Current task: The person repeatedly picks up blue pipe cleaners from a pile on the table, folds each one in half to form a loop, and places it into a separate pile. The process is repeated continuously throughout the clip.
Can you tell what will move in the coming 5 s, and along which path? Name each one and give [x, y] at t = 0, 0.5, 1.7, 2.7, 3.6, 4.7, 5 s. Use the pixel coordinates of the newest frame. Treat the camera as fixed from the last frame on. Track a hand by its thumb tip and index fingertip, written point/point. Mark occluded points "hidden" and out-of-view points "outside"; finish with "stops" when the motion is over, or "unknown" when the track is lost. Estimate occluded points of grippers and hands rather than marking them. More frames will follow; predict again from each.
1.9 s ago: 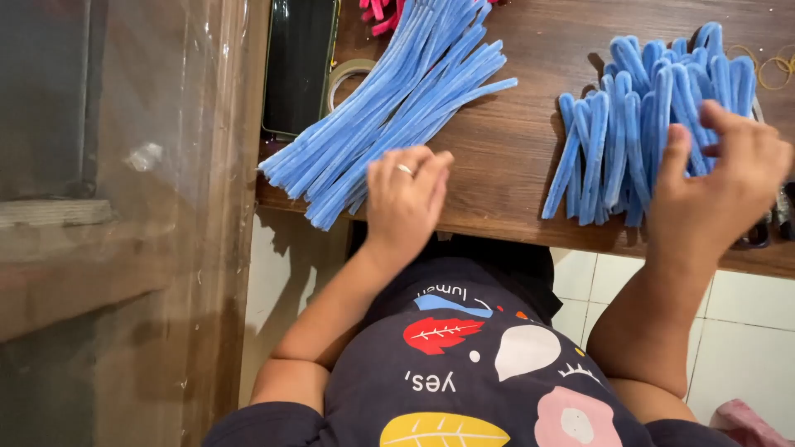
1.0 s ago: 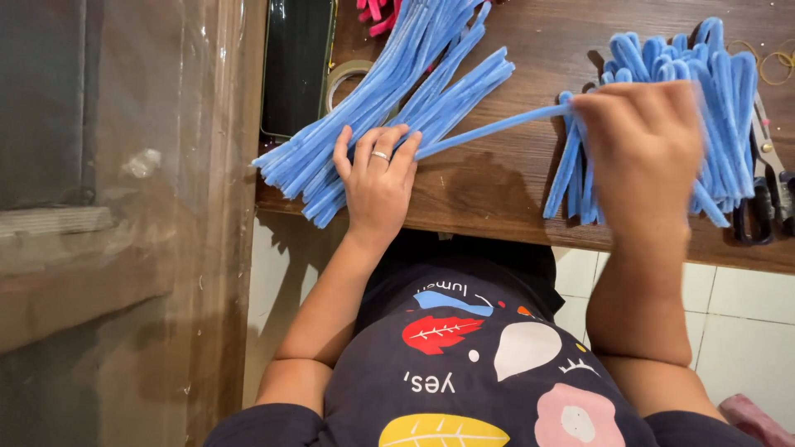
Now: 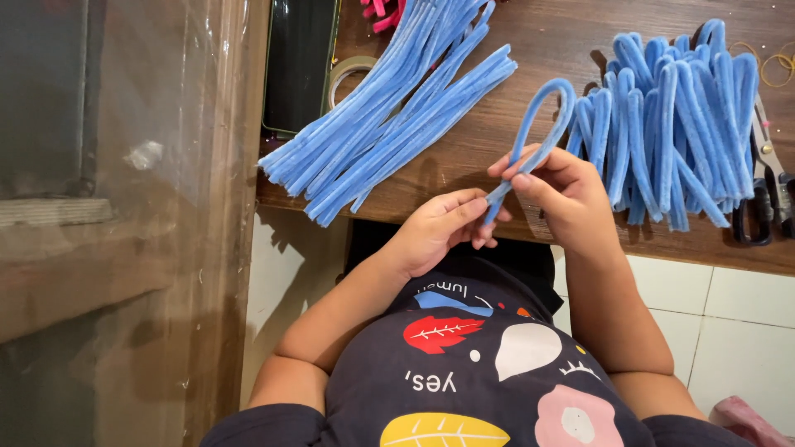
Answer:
blue pipe cleaner: [554, 132] [556, 133] [570, 133] [568, 133] [557, 183] [547, 198] [541, 198]
left hand: [484, 200]/[501, 215] [506, 230]/[520, 220] [496, 211]/[498, 210] [504, 224]/[501, 217] [507, 252]/[493, 253] [497, 261]/[488, 262] [499, 264]/[490, 263]
right hand: [517, 178]/[510, 176] [523, 174]/[516, 173] [507, 208]/[506, 198] [518, 203]/[517, 200] [603, 140]/[592, 142] [587, 147]/[573, 147] [584, 157]/[560, 145]

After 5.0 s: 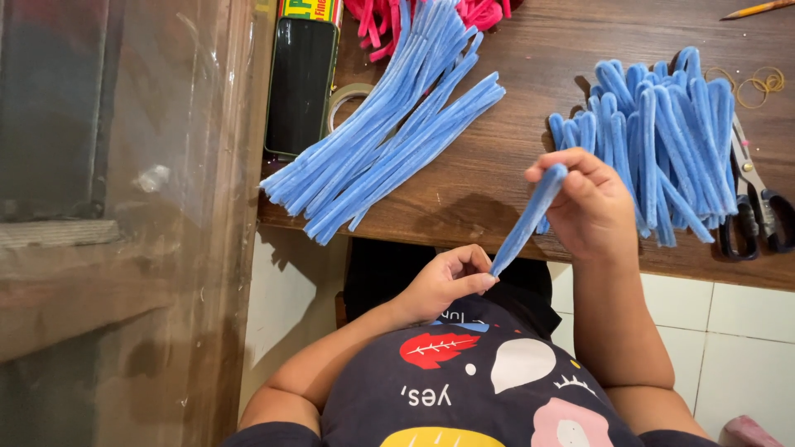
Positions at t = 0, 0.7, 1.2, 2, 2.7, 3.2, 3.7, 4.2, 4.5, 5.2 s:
blue pipe cleaner: [529, 217] [572, 150] [649, 143] stops
blue pipe cleaner: hidden hidden hidden [487, 180] [523, 191] [538, 182] [552, 166] [561, 170] [576, 173] [569, 173]
left hand: [493, 281]/[485, 280] [487, 254]/[492, 252] [398, 166]/[394, 159] [429, 195]/[434, 183] [492, 225]/[506, 235] [487, 221]/[495, 232] [499, 244]/[504, 235] [494, 241]/[499, 234] [493, 239]/[496, 233] [491, 231]/[494, 238]
right hand: [570, 177]/[548, 166] [556, 186]/[558, 174] [565, 182]/[582, 163] [562, 170]/[546, 164] [505, 222]/[498, 220] [503, 218]/[496, 214] [508, 217]/[497, 212] [520, 215]/[507, 205] [512, 220]/[504, 213] [504, 223]/[499, 217]

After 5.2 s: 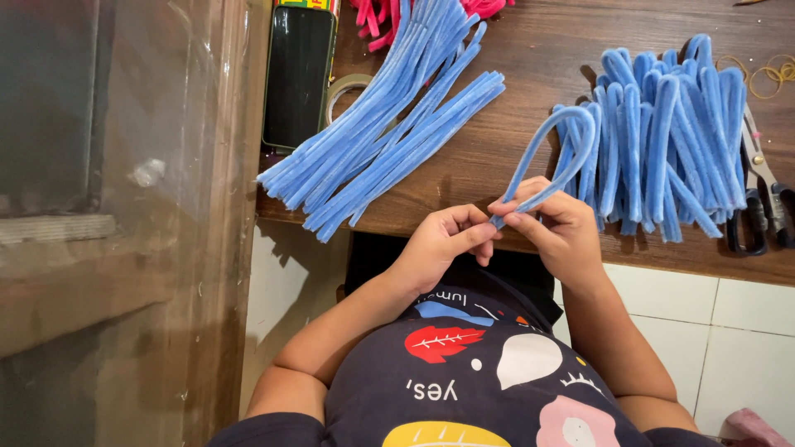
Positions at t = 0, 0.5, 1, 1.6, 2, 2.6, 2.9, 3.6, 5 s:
blue pipe cleaner: [574, 165] [576, 172] [563, 197] [569, 196] [567, 197] [571, 197] [577, 200] [568, 205] [553, 195]
left hand: [493, 225]/[496, 232] [502, 240]/[500, 249] [505, 254]/[500, 265] [498, 251]/[493, 258] [498, 255]/[494, 262] [499, 247]/[493, 257] [501, 248]/[496, 256] [498, 253]/[491, 262] [483, 236]/[482, 240]
right hand: [506, 217]/[501, 211] [528, 215]/[521, 210] [584, 180]/[571, 174] [617, 164]/[599, 157] [618, 164]/[611, 162] [639, 152]/[620, 159] [650, 157]/[630, 137] [640, 168]/[631, 162] [606, 165]/[609, 162]

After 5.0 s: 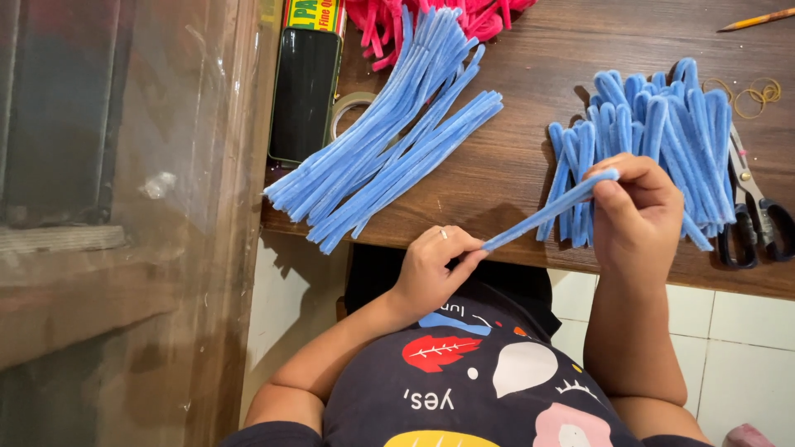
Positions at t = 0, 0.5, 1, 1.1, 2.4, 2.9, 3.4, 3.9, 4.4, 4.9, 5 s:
blue pipe cleaner: [551, 210] [539, 189] [603, 157] [595, 174] stops
blue pipe cleaner: hidden hidden hidden hidden [470, 172] [510, 206] [520, 198] [530, 208] [540, 208] [537, 195] [536, 188]
left hand: [483, 249]/[482, 252] [490, 246]/[484, 248] [425, 192]/[420, 177] [410, 184]/[404, 173] [398, 197]/[404, 183] [469, 225]/[477, 223] [478, 237]/[508, 247] [485, 260]/[489, 261] [481, 257]/[494, 254] [489, 243]/[498, 245] [489, 240]/[499, 238]
right hand: [601, 181]/[604, 178] [521, 210]/[526, 205] [631, 177]/[650, 165] [625, 182]/[639, 172] [553, 136]/[546, 130] [477, 239]/[464, 230] [500, 220]/[487, 218] [520, 219]/[503, 228] [536, 218]/[519, 231] [512, 224]/[501, 217] [503, 229]/[494, 219]

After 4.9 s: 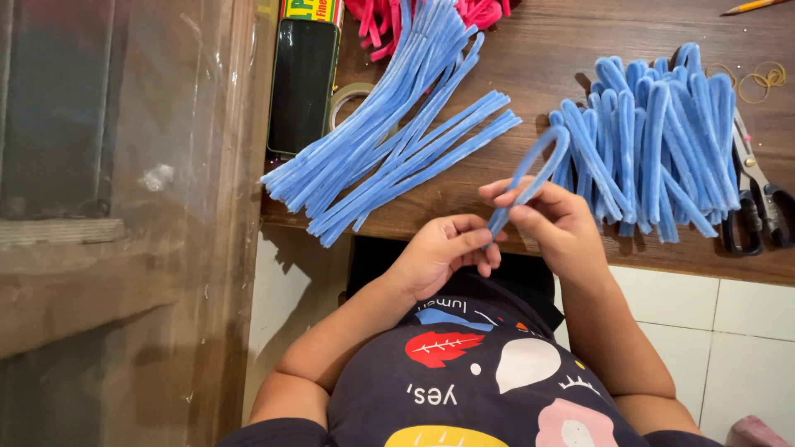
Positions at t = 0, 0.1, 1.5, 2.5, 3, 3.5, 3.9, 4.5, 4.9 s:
blue pipe cleaner: [537, 181] [536, 174] [552, 205] [545, 207] [526, 182] [629, 145] stops
left hand: [489, 233]/[498, 234] [489, 229]/[499, 227] [497, 267]/[493, 273] [493, 266]/[484, 269] [489, 248]/[490, 254] [419, 185]/[414, 176] [413, 190]/[417, 182] [413, 194]/[416, 189] [408, 192]/[408, 186]
right hand: [512, 211]/[501, 205] [503, 218]/[493, 207] [599, 179]/[586, 172] [609, 172]/[595, 150] [501, 210]/[492, 181] [619, 167]/[654, 139] [494, 184]/[479, 160] [469, 184]/[469, 183] [478, 179]/[474, 180]

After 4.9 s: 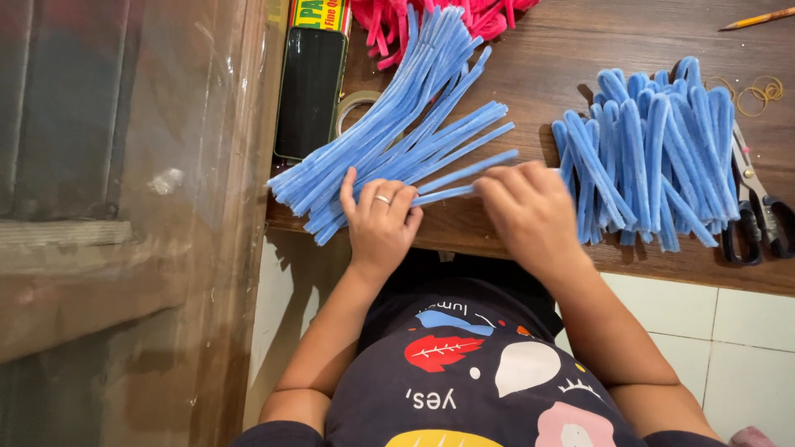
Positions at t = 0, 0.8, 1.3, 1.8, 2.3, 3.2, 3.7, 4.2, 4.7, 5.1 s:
blue pipe cleaner: [447, 194] [524, 204] [524, 205] [547, 184] [540, 183] [549, 201] [556, 224] [553, 227] [550, 231] [543, 214]
left hand: [413, 198]/[413, 192] [478, 217]/[486, 223] [497, 245]/[507, 251] [509, 264]/[513, 250] [501, 255]/[501, 261] [512, 273]/[506, 280] [515, 285]/[504, 296] [514, 287]/[508, 296] [509, 287]/[512, 292] [505, 275]/[502, 286]
right hand: [483, 186]/[480, 188] [510, 237]/[501, 235] [522, 213]/[507, 210] [528, 212]/[514, 209] [507, 232]/[498, 223] [540, 218]/[526, 213] [598, 196]/[588, 189] [596, 193]/[594, 197] [591, 200]/[589, 198] [576, 199]/[570, 198]

